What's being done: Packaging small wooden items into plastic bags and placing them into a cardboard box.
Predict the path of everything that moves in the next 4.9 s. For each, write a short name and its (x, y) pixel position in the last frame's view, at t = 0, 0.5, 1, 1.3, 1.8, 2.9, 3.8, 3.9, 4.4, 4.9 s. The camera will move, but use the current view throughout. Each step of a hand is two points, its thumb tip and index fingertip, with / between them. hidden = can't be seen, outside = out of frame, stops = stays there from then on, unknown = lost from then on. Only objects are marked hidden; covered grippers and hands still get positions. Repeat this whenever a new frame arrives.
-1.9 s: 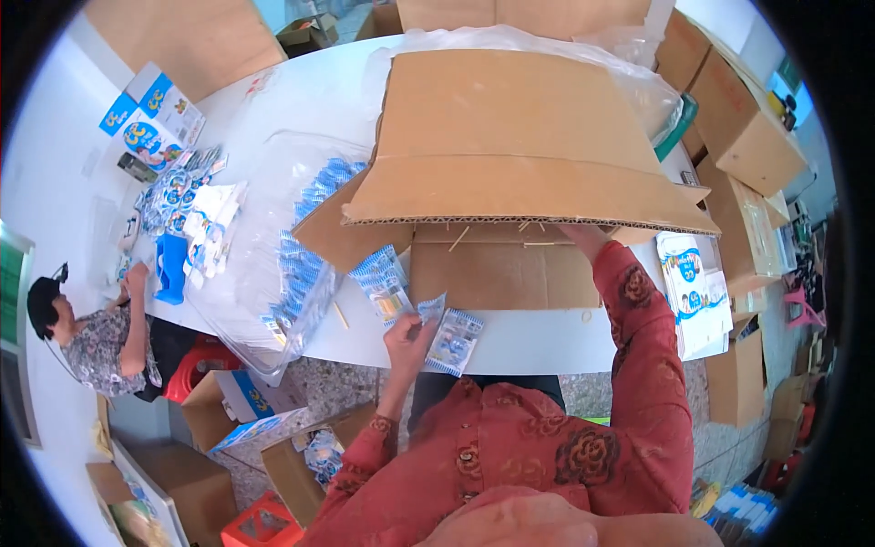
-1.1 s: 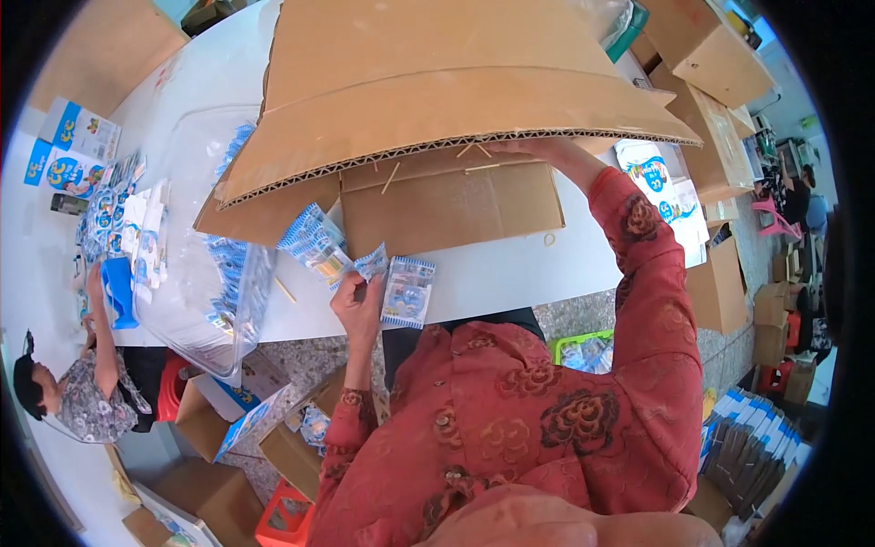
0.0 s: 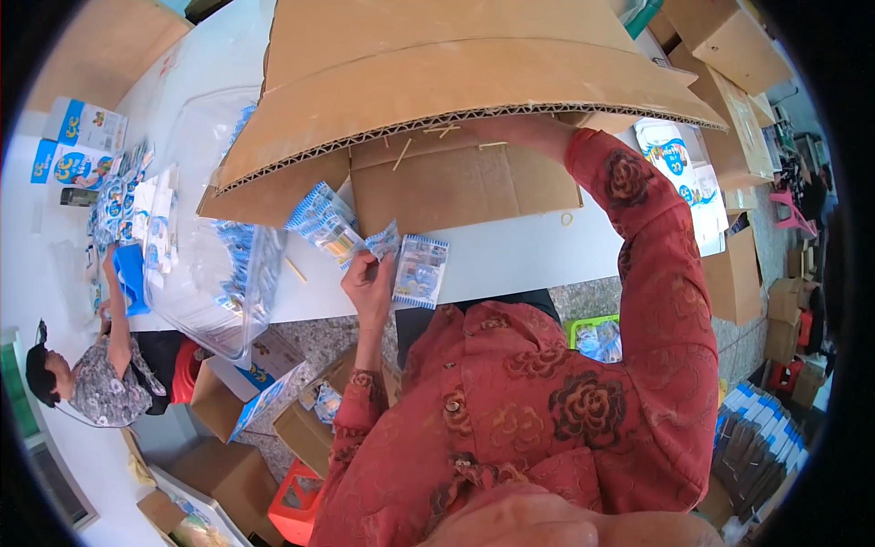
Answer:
small blue and clear plastic bag: (383, 242) (385, 241) (402, 229) (397, 228) (404, 220) stops
bundle of small wooden sticks: hidden hidden hidden (476, 81) (504, 80) (492, 82) (494, 84) (490, 74) (501, 81) (506, 90)
left hand: (385, 257)/(381, 256) (386, 257)/(382, 257) (396, 247)/(388, 244) (396, 248)/(387, 247) (401, 241)/(393, 240) (404, 241)/(396, 239) (406, 237)/(397, 234) (402, 241)/(393, 239) stops
right hand: (450, 121)/(436, 109) (466, 131)/(448, 119) (468, 105)/(460, 100) (474, 95)/(472, 83) (498, 84)/(499, 74) (476, 96)/(482, 77) (506, 98)/(507, 83) (492, 90)/(491, 77) (486, 94)/(493, 83) (506, 95)/(497, 94)

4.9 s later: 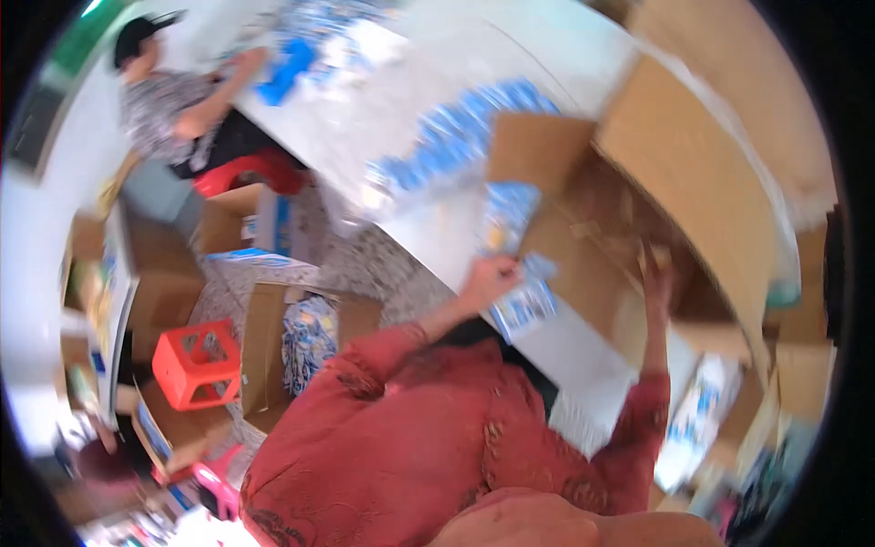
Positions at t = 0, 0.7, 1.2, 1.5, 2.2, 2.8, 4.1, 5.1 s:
small blue and clear plastic bag: (537, 267) (535, 268) (570, 232) (578, 234) (530, 239) (543, 258) (564, 260) (569, 262)
bundle of small wooden sticks: (658, 256) (610, 274) (612, 254) (612, 250) (603, 239) (601, 248) (591, 255) hidden
left hand: (519, 280)/(513, 273) (525, 281)/(525, 275) (562, 249)/(570, 239) (568, 249)/(578, 239) (523, 250)/(521, 245) (531, 267)/(528, 258) (549, 269)/(553, 261) (548, 270)/(549, 267)
right hand: (656, 259)/(650, 252) (603, 271)/(600, 272) (607, 250)/(603, 253) (593, 253)/(589, 251) (592, 239)/(592, 238) (586, 248)/(589, 245) (592, 244)/(591, 235) (604, 236)/(584, 219)

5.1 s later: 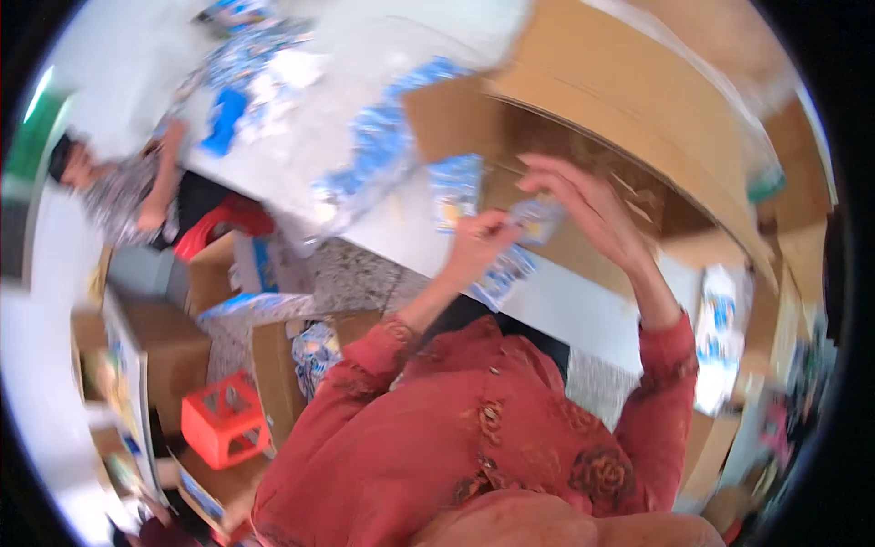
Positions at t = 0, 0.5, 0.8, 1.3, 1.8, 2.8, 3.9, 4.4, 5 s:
small blue and clear plastic bag: (535, 220) (541, 215) (544, 214) (532, 219) (528, 219) (539, 223) (522, 234) (459, 253) (485, 240)
left hand: (515, 234)/(515, 230) (528, 229)/(530, 225) (527, 231)/(527, 227) (524, 245)/(522, 237) (517, 242)/(503, 245) (525, 244)/(512, 244) (510, 252)/(500, 251) (462, 272)/(461, 261) (478, 257)/(477, 248)
right hand: (551, 182)/(528, 172) (545, 225)/(534, 172) (553, 226)/(547, 206) (545, 230)/(542, 219) (536, 233)/(536, 218) (537, 241)/(533, 226) (535, 249)/(535, 237) (568, 203)/(576, 202) (547, 183)/(538, 169)

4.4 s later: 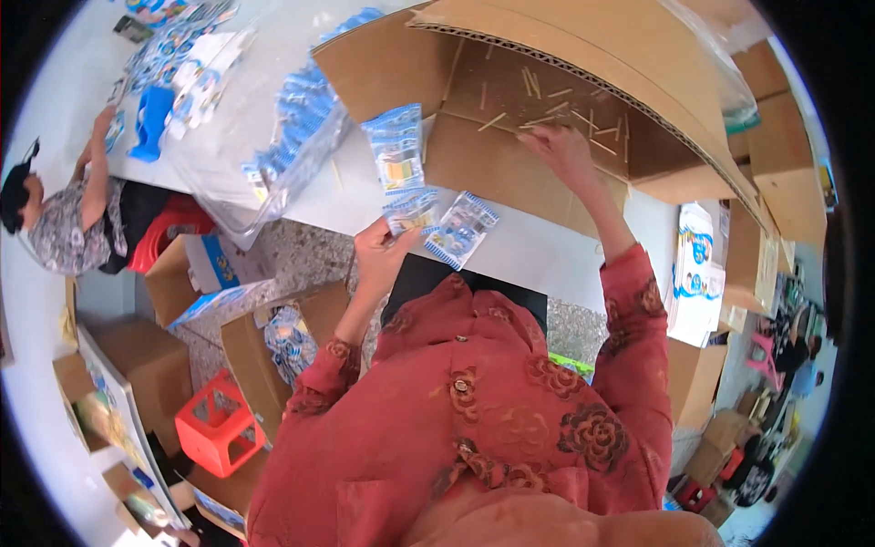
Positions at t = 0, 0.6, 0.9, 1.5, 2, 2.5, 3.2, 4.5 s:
small blue and clear plastic bag: (412, 212) (438, 194) (456, 197) (468, 212) (491, 205) (470, 202) (458, 204) (433, 196)
single small wooden stick: (491, 122) (497, 115) (547, 150) (525, 188) hidden hidden hidden hidden
left hand: (418, 232)/(416, 219) (433, 213)/(430, 203) (450, 212)/(444, 208) (454, 217)/(447, 211) (475, 228)/(467, 222) (455, 222)/(450, 212) (447, 221)/(440, 213) (423, 217)/(414, 211)
right hand: (526, 144)/(535, 142) (500, 124)/(489, 110) (511, 168)/(503, 135) (497, 190)/(486, 174) (495, 222)/(494, 192) (476, 215)/(473, 193) (461, 220)/(459, 205) (442, 213)/(437, 203)

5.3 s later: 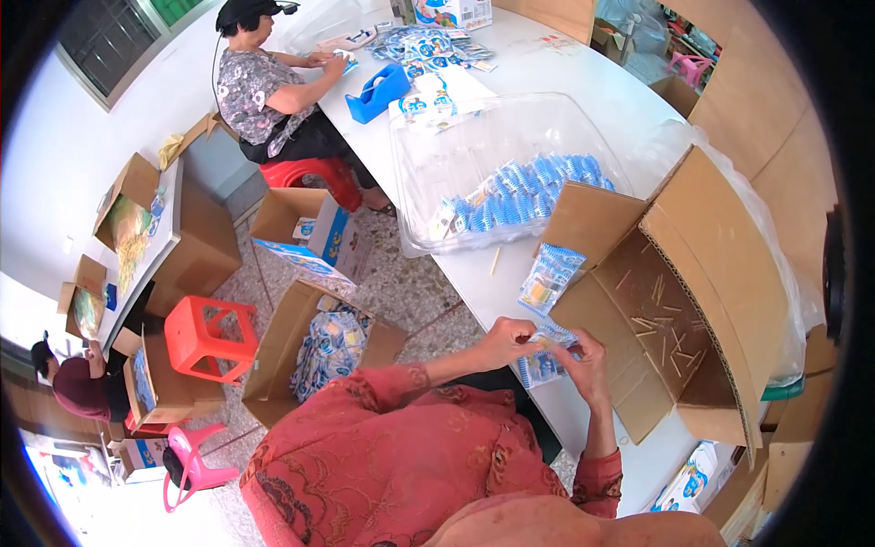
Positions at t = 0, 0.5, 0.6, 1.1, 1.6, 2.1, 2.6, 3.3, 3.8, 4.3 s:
small blue and clear plastic bag: (554, 334) (555, 337) (555, 333) (569, 340) (547, 336) (527, 316) (536, 327) (561, 357) (561, 361) (570, 354)
single small wooden stick: hidden hidden hidden hidden hidden hidden (662, 355) (617, 377) (597, 370) hidden
left hand: (537, 348)/(528, 344) (545, 347)/(541, 341) (547, 346)/(545, 339) (554, 349)/(550, 342) (539, 341)/(532, 338) (527, 331)/(532, 321) (535, 340)/(540, 329) (554, 354)/(554, 348) stops
right hand: (553, 349)/(556, 339) (556, 344)/(558, 336) (559, 342)/(561, 334) (571, 350)/(585, 321) (597, 356)/(603, 356) (621, 371)/(625, 367) (662, 363)/(667, 347) (620, 384)/(629, 372) (604, 380)/(610, 372) (593, 374)/(597, 355)

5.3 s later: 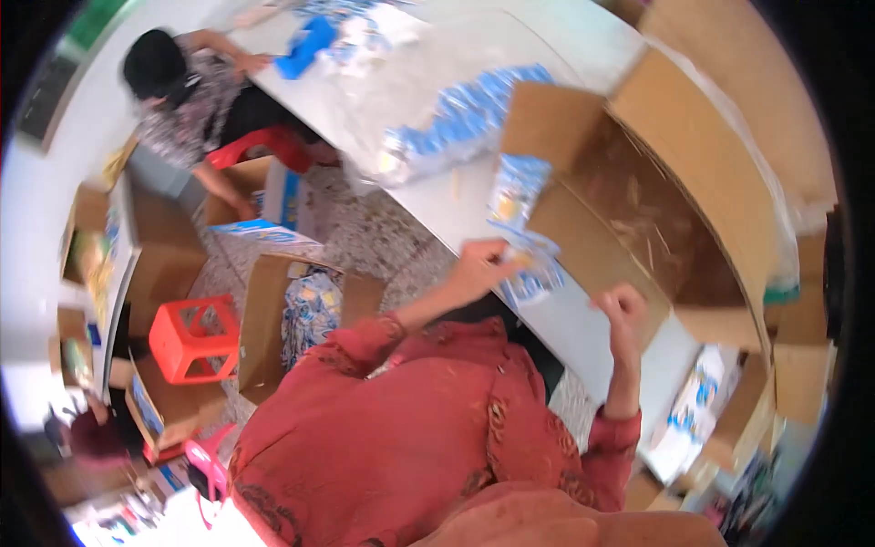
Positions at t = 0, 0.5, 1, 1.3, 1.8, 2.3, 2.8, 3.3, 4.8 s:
small blue and clear plastic bag: (528, 252) (504, 210) hidden hidden hidden hidden hidden hidden hidden
stack of filled blue plastic bags: (517, 191) (517, 191) (510, 197) (514, 216) (503, 218) (504, 218) (518, 222) (395, 63) (440, 113)
left hand: (515, 266)/(516, 259) (491, 228)/(490, 222) (498, 225)/(485, 186) (504, 235)/(501, 197) (499, 239)/(495, 202) (500, 237)/(498, 212) (511, 243)/(508, 212) (410, 97)/(395, 65) (434, 82)/(445, 106)
right hand: (601, 296)/(600, 306) (546, 205)/(558, 184) (518, 211)/(522, 186) (507, 237)/(514, 205) (500, 239)/(510, 209) (501, 236)/(512, 212) (510, 237)/(521, 216) (566, 251)/(570, 232) (581, 289)/(580, 282)

